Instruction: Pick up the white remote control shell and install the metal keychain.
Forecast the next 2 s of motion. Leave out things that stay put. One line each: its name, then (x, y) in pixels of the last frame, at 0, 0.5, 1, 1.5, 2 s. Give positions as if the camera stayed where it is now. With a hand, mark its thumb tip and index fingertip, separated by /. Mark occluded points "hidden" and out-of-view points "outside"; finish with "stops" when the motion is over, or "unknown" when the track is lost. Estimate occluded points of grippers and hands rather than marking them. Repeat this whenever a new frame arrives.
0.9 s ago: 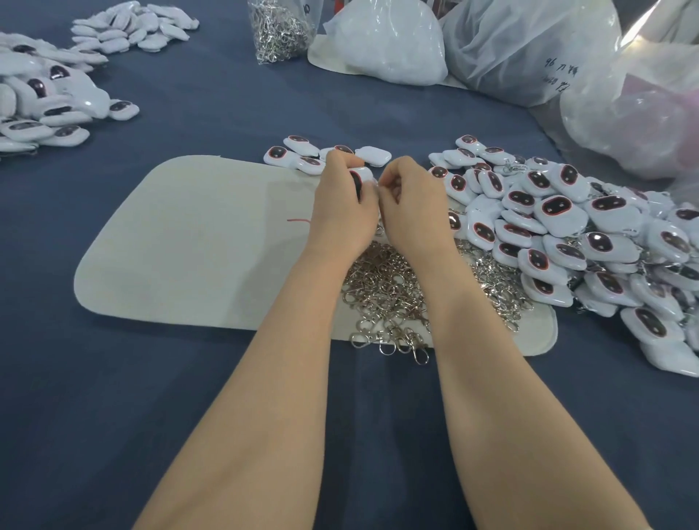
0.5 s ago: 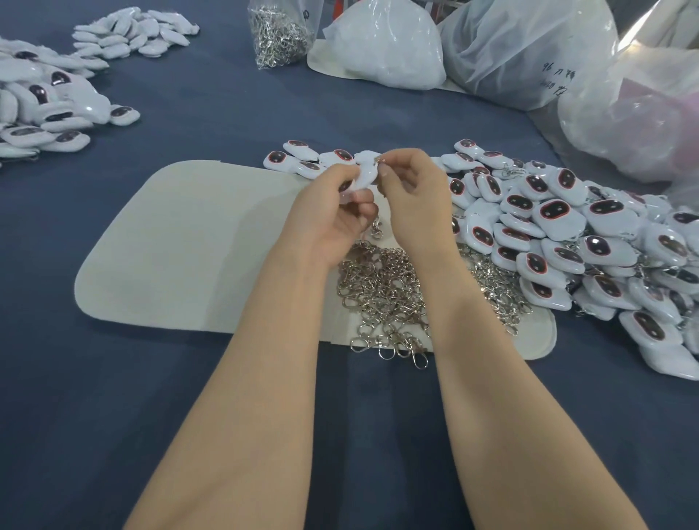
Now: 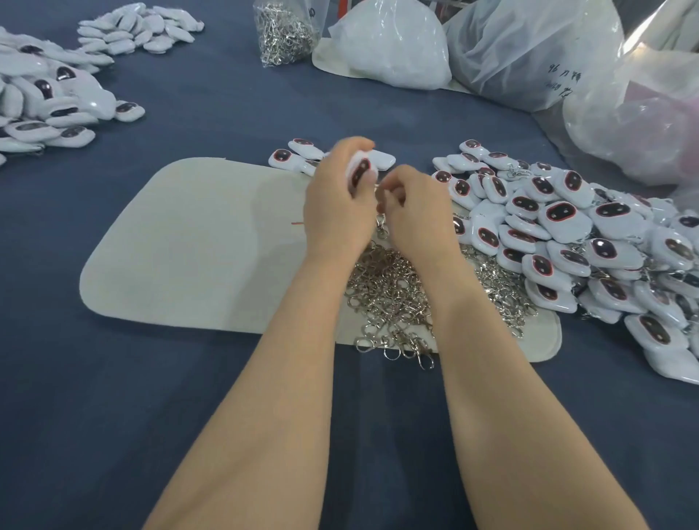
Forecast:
white remote control shell: (360, 172) (365, 180) (381, 170) (363, 176) (378, 164)
metal keychain clasp: (380, 189) (382, 163) (381, 160) (381, 158) hidden
left hand: (363, 165)/(369, 144) (359, 181)/(364, 181) (379, 170)/(392, 144) (361, 179)/(369, 175) (373, 159)/(384, 133)
right hand: (389, 190)/(379, 191) (386, 167)/(383, 165) (396, 189)/(385, 195) (391, 160)/(383, 162) (390, 179)/(387, 194)

